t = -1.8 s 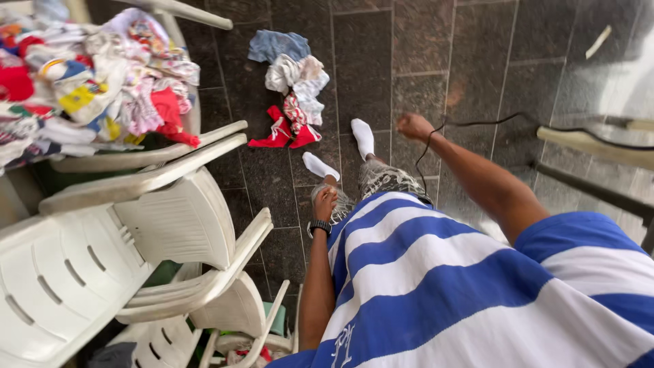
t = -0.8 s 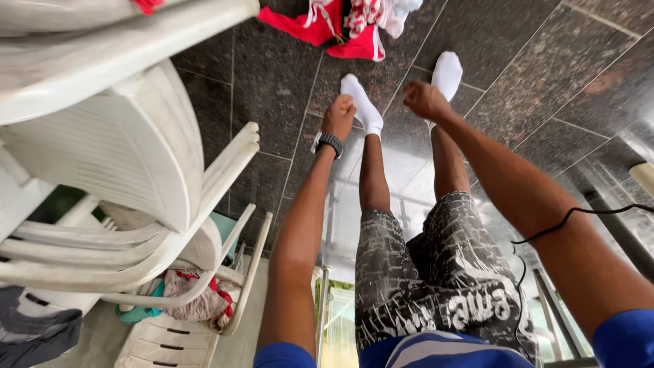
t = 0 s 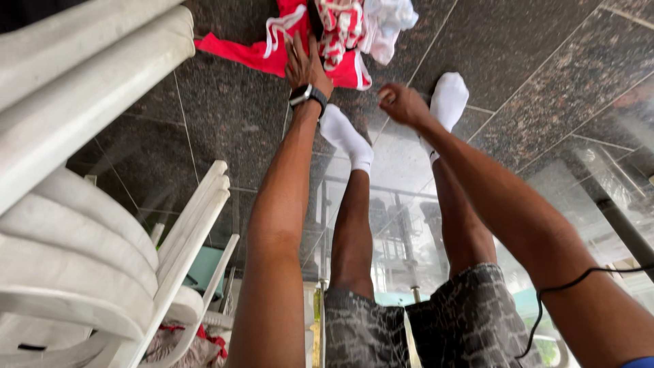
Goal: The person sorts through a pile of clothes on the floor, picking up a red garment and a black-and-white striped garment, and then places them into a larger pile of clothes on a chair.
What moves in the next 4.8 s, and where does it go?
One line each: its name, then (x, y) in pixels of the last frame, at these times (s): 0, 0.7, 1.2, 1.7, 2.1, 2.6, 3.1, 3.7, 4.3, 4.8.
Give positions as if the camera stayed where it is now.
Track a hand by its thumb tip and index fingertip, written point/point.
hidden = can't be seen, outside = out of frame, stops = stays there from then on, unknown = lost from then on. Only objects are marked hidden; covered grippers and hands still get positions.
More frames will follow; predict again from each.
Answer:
red baby garment with white trim: (284, 53) (386, 113) (388, 70) (441, 60) (429, 68) (505, 102) (457, 220) (434, 344) outside outside
left hand: (326, 79)/(308, 33) (394, 113)/(389, 123) (375, 95)/(364, 87) (413, 86)/(407, 89) (415, 82)/(408, 106) (460, 138)/(428, 102) (400, 203)/(403, 192) (395, 275)/(393, 244) (322, 313)/(319, 263) (362, 274)/(374, 232)
right hand: (381, 104)/(382, 94) (375, 55)/(382, 53) (400, 45)/(396, 59) (465, 39)/(470, 47) (488, 53)/(444, 52) (535, 111)/(542, 98) (517, 218)/(515, 203) (426, 314)/(425, 297) (424, 334)/(411, 262) outside/(460, 316)

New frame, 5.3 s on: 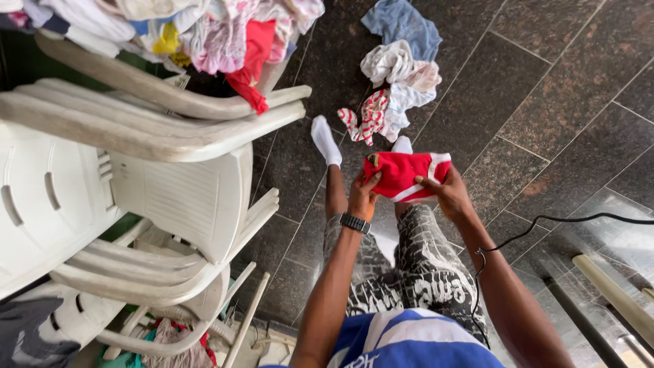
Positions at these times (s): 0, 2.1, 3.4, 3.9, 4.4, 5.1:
red baby garment with white trim: (406, 175) (164, 6) stops
left hand: (378, 173)/(378, 163) (197, 46)/(135, 22) (392, 165)/(389, 160) (372, 140)/(375, 137) (352, 91)/(349, 85) (337, 84)/(334, 73)
right hand: (418, 177)/(425, 167) (336, 52)/(351, 30) (410, 150)/(413, 148) (392, 140)/(394, 135) (311, 85)/(310, 79) (268, 79)/(267, 69)

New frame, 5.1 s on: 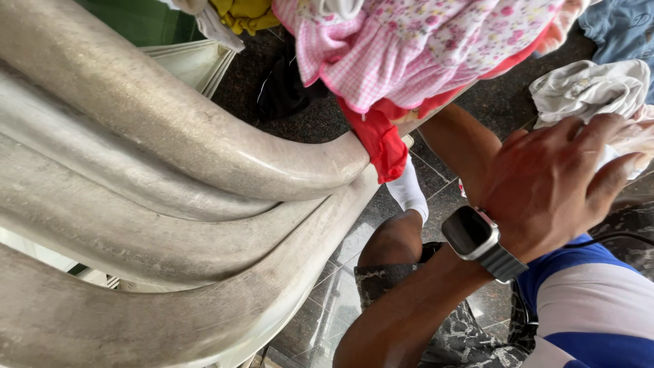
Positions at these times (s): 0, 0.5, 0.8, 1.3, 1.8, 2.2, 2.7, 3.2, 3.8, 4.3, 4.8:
black garment with white stripes: (286, 88) (391, 89) (464, 90) (556, 162) (568, 208) (563, 229) (580, 211) (645, 213) (613, 311) (559, 301) (629, 311)
left hand: (633, 163)/(611, 123) outside outside (521, 195)/(504, 186) (555, 218)/(562, 203) (614, 299)/(600, 237) (565, 225)/(581, 202) (600, 239)/(638, 203) outside/(622, 339) (595, 349)/(565, 367) outside
right hand: (362, 66)/(365, 50) (433, 68)/(446, 48) (508, 128)/(517, 115) (582, 250)/(590, 237) outside outside/(633, 179) outside outside outside outside outside

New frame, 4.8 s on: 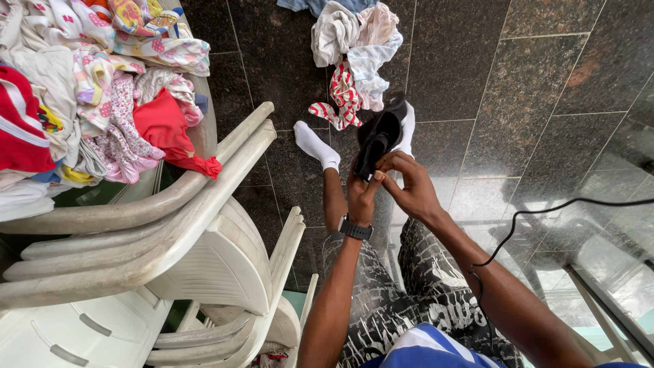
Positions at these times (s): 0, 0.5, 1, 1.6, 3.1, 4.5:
black garment with white stripes: (378, 140) (405, 169) (508, 293) outside outside outside
left hand: (376, 173)/(372, 154) (414, 198)/(409, 177) (510, 313)/(512, 268) outside outside outside
right hand: (377, 176)/(380, 174) (427, 213)/(425, 197) (570, 307)/(596, 249) (581, 365)/(566, 312) outside outside

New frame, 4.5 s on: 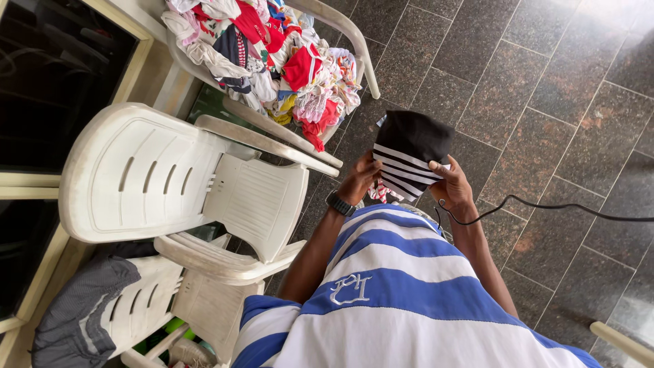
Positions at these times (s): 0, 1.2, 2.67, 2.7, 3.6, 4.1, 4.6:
black garment with white stripes: (411, 153) (332, 88) (295, 66) (295, 67) (292, 55) stops
left hand: (380, 165)/(385, 149) (319, 91)/(328, 90) (276, 70)/(280, 74) (277, 70)/(280, 74) (292, 80)/(294, 92) (365, 135)/(361, 139) (348, 184)/(346, 188)
right hand: (432, 163)/(428, 149) (401, 107)/(400, 107) (427, 135)/(428, 138) (427, 135)/(428, 138) (441, 159)/(438, 161) (472, 207)/(465, 206) (465, 243)/(461, 242)

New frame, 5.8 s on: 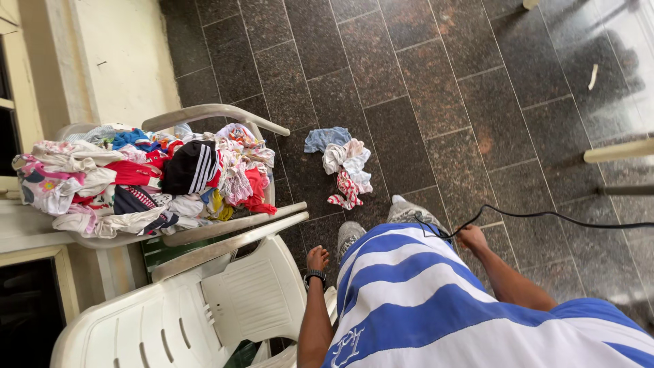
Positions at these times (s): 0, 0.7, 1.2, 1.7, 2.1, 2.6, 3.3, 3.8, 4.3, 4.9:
red-and-white striped garment: (346, 190) (346, 190) (346, 190) (346, 190) (343, 189) (348, 190) (327, 155) (323, 144) (318, 140) (327, 143)
left hand: (320, 239)/(322, 239) (356, 221)/(356, 222) (348, 213)/(348, 214) (355, 179)/(354, 180) (340, 172)/(327, 178) (339, 168)/(340, 169) (305, 145)/(305, 146) (300, 142)/(299, 140) (288, 142)/(283, 137) (316, 154)/(304, 145)
right hand: (452, 226)/(450, 225) (437, 179)/(436, 180) (411, 164)/(410, 162) (361, 176)/(363, 172) (349, 162)/(357, 155) (345, 168)/(344, 158) (328, 141)/(330, 141) (327, 133)/(325, 129) (328, 122)/(327, 119) (337, 128)/(329, 121)

